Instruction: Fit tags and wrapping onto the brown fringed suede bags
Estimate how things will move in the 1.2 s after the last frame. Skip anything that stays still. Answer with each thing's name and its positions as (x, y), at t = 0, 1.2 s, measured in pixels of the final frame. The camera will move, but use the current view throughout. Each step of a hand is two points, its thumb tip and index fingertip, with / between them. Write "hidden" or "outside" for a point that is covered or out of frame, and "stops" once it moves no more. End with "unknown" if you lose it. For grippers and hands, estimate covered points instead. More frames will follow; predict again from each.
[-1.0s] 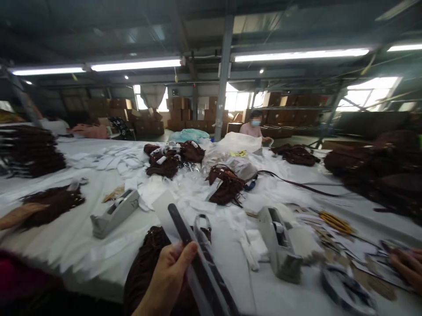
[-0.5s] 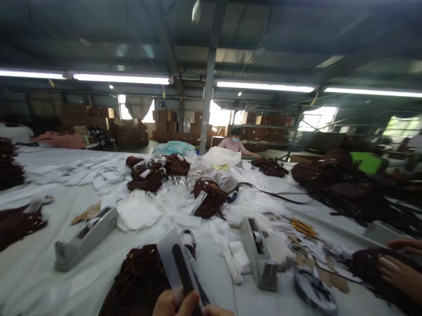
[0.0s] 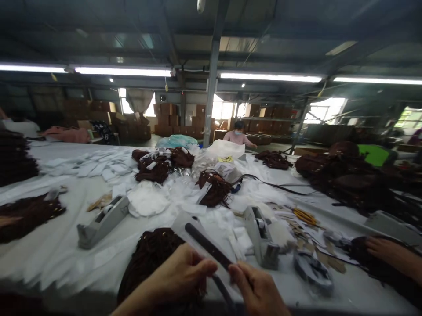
brown strap in translucent white sleeve: (212, 251) (207, 237)
left hand: (211, 253)/(204, 280) (196, 233)/(204, 235)

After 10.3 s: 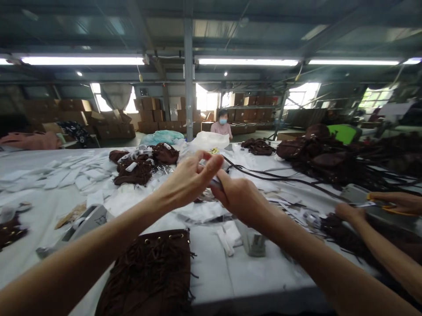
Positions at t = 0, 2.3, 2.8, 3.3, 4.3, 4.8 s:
brown strap in translucent white sleeve: (215, 180) hidden (218, 179) (201, 176) (202, 199) (201, 202)

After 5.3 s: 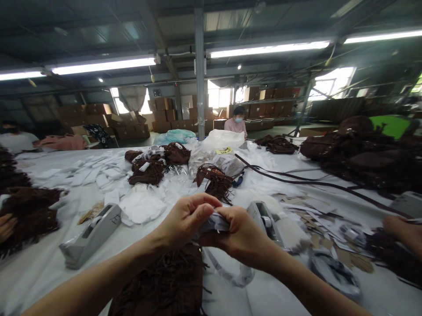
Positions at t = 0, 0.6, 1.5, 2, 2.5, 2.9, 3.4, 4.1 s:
brown strap in translucent white sleeve: (214, 225) (203, 220) (207, 200) (197, 210) (192, 196) (202, 199) (204, 210) (199, 213)
left hand: (214, 199)/(218, 207) (223, 219)/(220, 207) (216, 184)/(211, 184) (220, 205)/(214, 200) (187, 170)/(182, 175) (209, 180)/(202, 182) (215, 204)/(208, 203) (204, 192)/(202, 194)
right hand: (202, 238)/(211, 233) (200, 228)/(207, 228) (200, 206)/(203, 203) (200, 218)/(200, 219) (200, 211)/(199, 218) (198, 200)/(199, 205) (199, 217)/(205, 219) (192, 213)/(197, 215)

